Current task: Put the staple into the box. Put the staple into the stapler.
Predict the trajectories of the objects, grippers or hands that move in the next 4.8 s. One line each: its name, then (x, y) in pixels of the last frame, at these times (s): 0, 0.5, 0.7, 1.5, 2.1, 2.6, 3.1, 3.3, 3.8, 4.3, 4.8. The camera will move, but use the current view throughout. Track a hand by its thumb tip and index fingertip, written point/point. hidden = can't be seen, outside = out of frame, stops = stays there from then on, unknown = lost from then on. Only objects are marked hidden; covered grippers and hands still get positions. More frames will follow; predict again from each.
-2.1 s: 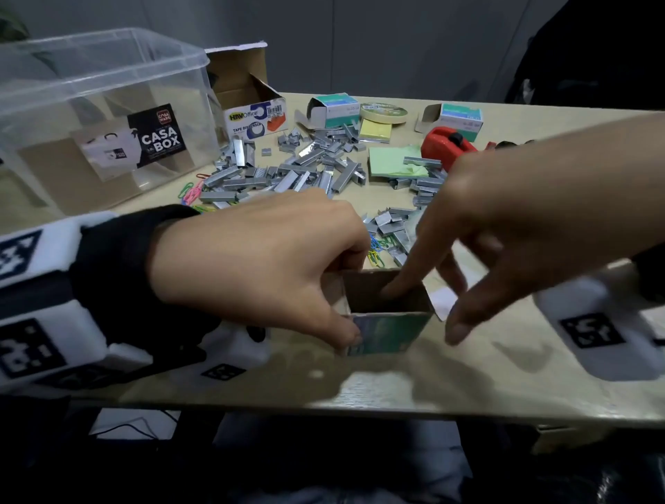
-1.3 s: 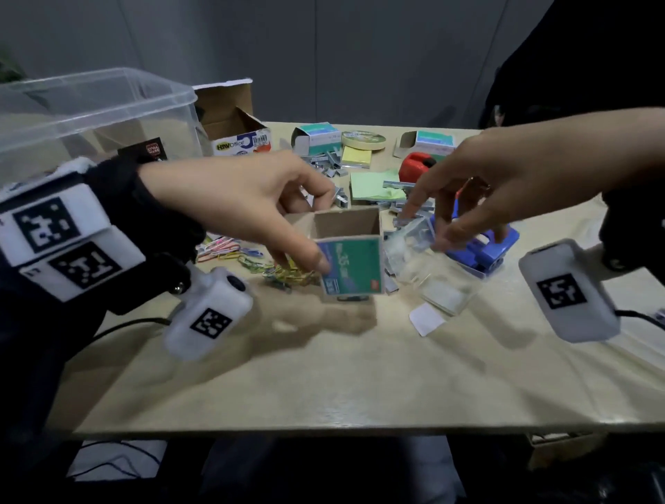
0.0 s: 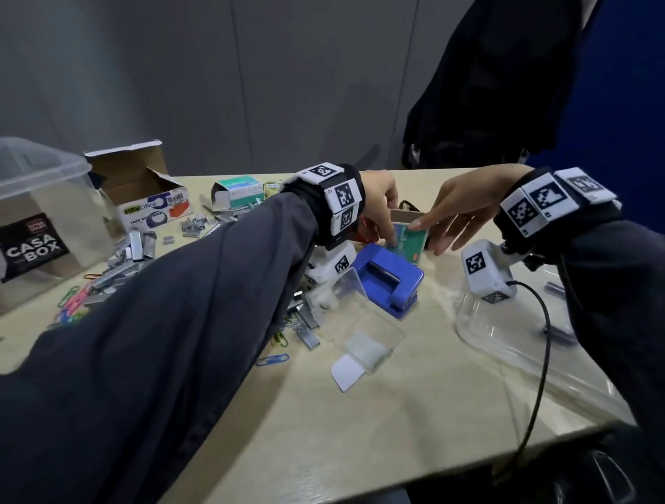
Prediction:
open green staple box: (408, 236) (384, 248) stops
small clear plastic case: (353, 320) (353, 320) (353, 320) (353, 320) (353, 320) (353, 320) (353, 320) (353, 320) (353, 320) (340, 293) (270, 201)
silver staple strip: hidden hidden hidden hidden (260, 159) (258, 182) (255, 183) (251, 181) (317, 137) (318, 140) (314, 133)
left hand: (396, 250)/(386, 225) (313, 208)/(305, 200) (270, 225)/(268, 218) (314, 231)/(307, 231) (232, 187)/(234, 187) (230, 190)/(237, 187) (232, 186)/(234, 174) (232, 181)/(232, 170) (306, 238)/(294, 255) (314, 272)/(304, 281) (251, 184)/(235, 206)
right hand: (410, 231)/(423, 242) (389, 175)/(423, 176) (344, 216)/(357, 214) (348, 249)/(353, 246) (271, 155)/(273, 161) (270, 181)/(270, 177) (267, 188)/(259, 175) (262, 190)/(256, 174) (331, 145)/(326, 128) (326, 148)/(323, 133) (329, 129)/(324, 120)

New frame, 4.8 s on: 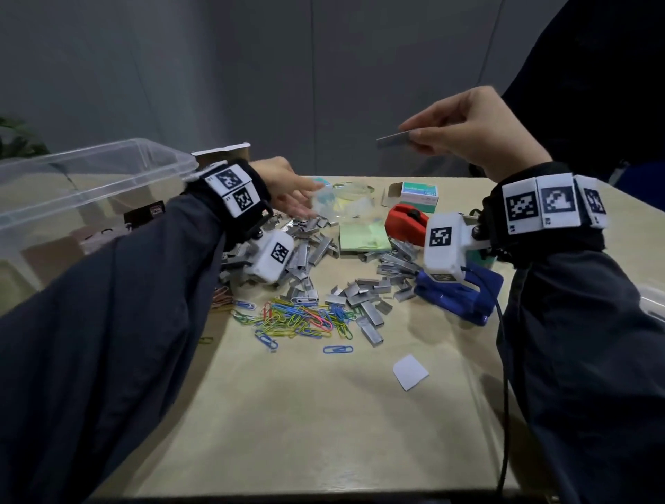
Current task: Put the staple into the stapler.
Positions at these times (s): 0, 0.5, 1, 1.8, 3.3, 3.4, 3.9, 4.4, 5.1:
silver staple strip: (393, 138) (377, 167) (362, 201) hidden (427, 335) (428, 334) (427, 328) stops
silver staple strip: hidden hidden (319, 210) (306, 222) (295, 218) (292, 220) (271, 212) (258, 212) (278, 227)
left hand: (326, 185)/(309, 205) (328, 261)/(310, 254) (318, 215)/(319, 225) (309, 217)/(311, 227) (298, 217)/(304, 226) (298, 220)/(300, 228) (279, 212)/(274, 220) (254, 208)/(261, 210) (271, 223)/(277, 220)
right hand: (408, 134)/(404, 126) (392, 157)/(388, 150) (376, 186)/(368, 184) (418, 318)/(403, 314) (399, 312)/(425, 302) (401, 311)/(429, 300) (337, 239)/(333, 240) (317, 267)/(311, 253) (339, 252)/(337, 250)

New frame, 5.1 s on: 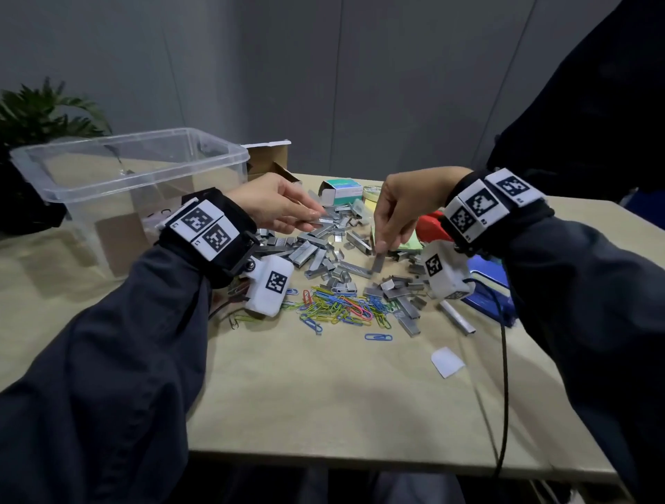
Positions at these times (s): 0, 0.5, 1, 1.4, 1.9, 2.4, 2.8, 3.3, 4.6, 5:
silver staple strip: (323, 221) (337, 225) (341, 231) (319, 208) (321, 214) (317, 200) (329, 204) (321, 188) (414, 206) (480, 282)
silver staple strip: (378, 263) (458, 289) (458, 320) stops
silver staple strip: (355, 269) (355, 269) (355, 269) (355, 269) (353, 263) (335, 194) (332, 202) (324, 188) hidden hidden
left hand: (317, 217)/(322, 214) (328, 219)/(345, 217) (333, 225)/(345, 220) (312, 202)/(314, 194) (312, 206)/(312, 205) (309, 201)/(304, 202) (321, 202)/(319, 202) (307, 189)/(313, 185) (405, 195)/(401, 203) (447, 260)/(446, 255)
right hand: (380, 249)/(377, 247) (453, 270)/(447, 271) (452, 288)/(444, 284) (362, 248)/(370, 248) (356, 261)/(364, 260) (350, 201)/(345, 204) (347, 207)/(340, 205) (342, 190)/(334, 186) (425, 216)/(433, 209) (499, 292)/(504, 292)

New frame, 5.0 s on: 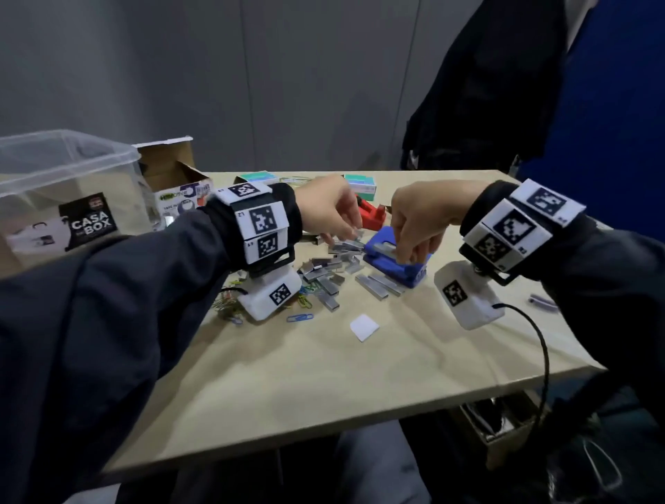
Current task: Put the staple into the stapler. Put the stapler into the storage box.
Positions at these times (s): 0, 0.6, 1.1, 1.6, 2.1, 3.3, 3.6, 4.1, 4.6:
blue hole punch: (395, 259) (395, 259) (427, 270) (459, 266) (448, 264) (473, 224) (403, 150) (285, 112) (254, 126)
silver staple strip: (386, 250) (418, 242) (392, 252) (399, 250) (392, 271) stops
left hand: (356, 235)/(356, 231) (399, 241)/(385, 246) (366, 278)/(363, 267) (366, 287)/(364, 276) (356, 282)/(364, 273) (329, 192)/(331, 196) (309, 136)/(304, 150) (291, 134)/(292, 136) (253, 147)/(257, 145)
right hand: (402, 257)/(408, 256) (438, 250)/(442, 253) (410, 256)/(413, 251) (413, 260)/(418, 256) (398, 269)/(415, 260) (469, 190)/(485, 187) (410, 117)/(419, 117) (314, 86)/(310, 93) (274, 109)/(272, 106)

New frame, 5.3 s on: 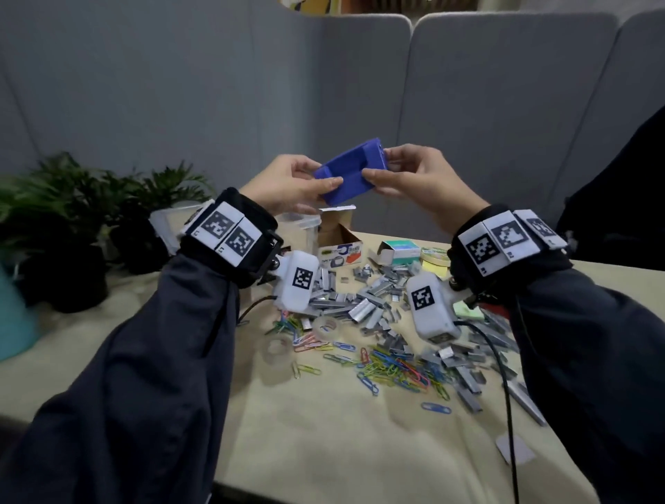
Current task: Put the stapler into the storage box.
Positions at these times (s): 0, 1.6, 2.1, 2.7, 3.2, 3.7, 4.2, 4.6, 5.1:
blue hole punch: (351, 171) (391, 252) (413, 309) stops
red tape dispenser: (497, 309) (497, 309) (497, 309) (489, 296) (494, 246) (440, 221) (380, 236) (383, 223) (415, 195)
white cardboard tape dispenser box: (338, 239) (337, 241) (336, 215) (371, 202) (388, 284) (371, 308) (343, 299) (346, 299) (370, 288)
left hand: (341, 180)/(332, 175) (340, 210)/(347, 217) (362, 257)/(357, 257) (381, 229)/(374, 221) (416, 272)/(415, 270) (386, 264)/(393, 251) (318, 258)/(307, 264) (310, 289)/(303, 279) (323, 256)/(318, 259)
right hand: (366, 174)/(373, 161) (386, 226)/(399, 236) (441, 247)/(454, 263) (492, 295)/(487, 285) (480, 239)/(498, 227) (427, 212)/(436, 205) (377, 235)/(381, 208) (380, 223)/(389, 198) (428, 186)/(420, 193)

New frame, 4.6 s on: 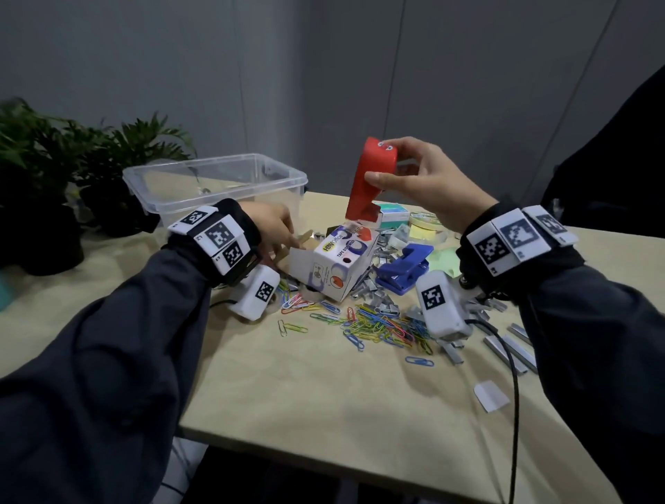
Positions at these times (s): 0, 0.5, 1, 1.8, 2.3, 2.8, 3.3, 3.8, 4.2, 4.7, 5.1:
red tape dispenser: (371, 180) (405, 149) (360, 176) (335, 226) (326, 232) (341, 218) (336, 214) (335, 216) (338, 217) (342, 223) (349, 199)
white cardboard tape dispenser box: (332, 260) (357, 248) (330, 216) (335, 224) (334, 220) (344, 217) (343, 212) (346, 218) (346, 214) (345, 217) (354, 197)
left hand: (296, 249)/(289, 240) (309, 216)/(304, 218) (316, 151)/(322, 163) (315, 176)/(313, 181) (310, 182)/(309, 184) (333, 202)/(313, 212) (317, 208)/(314, 220) (316, 206)/(319, 222) (319, 210)/(317, 224) (308, 207)/(312, 215) (313, 181)/(315, 186)
right hand: (368, 178)/(378, 153) (419, 140)/(410, 148) (368, 178)/(370, 156) (335, 247)/(324, 203) (335, 230)/(322, 206) (341, 237)/(349, 204) (344, 232)/(339, 204) (349, 230)/(322, 206) (342, 233)/(331, 201) (372, 182)/(352, 187) (378, 173)/(366, 197)

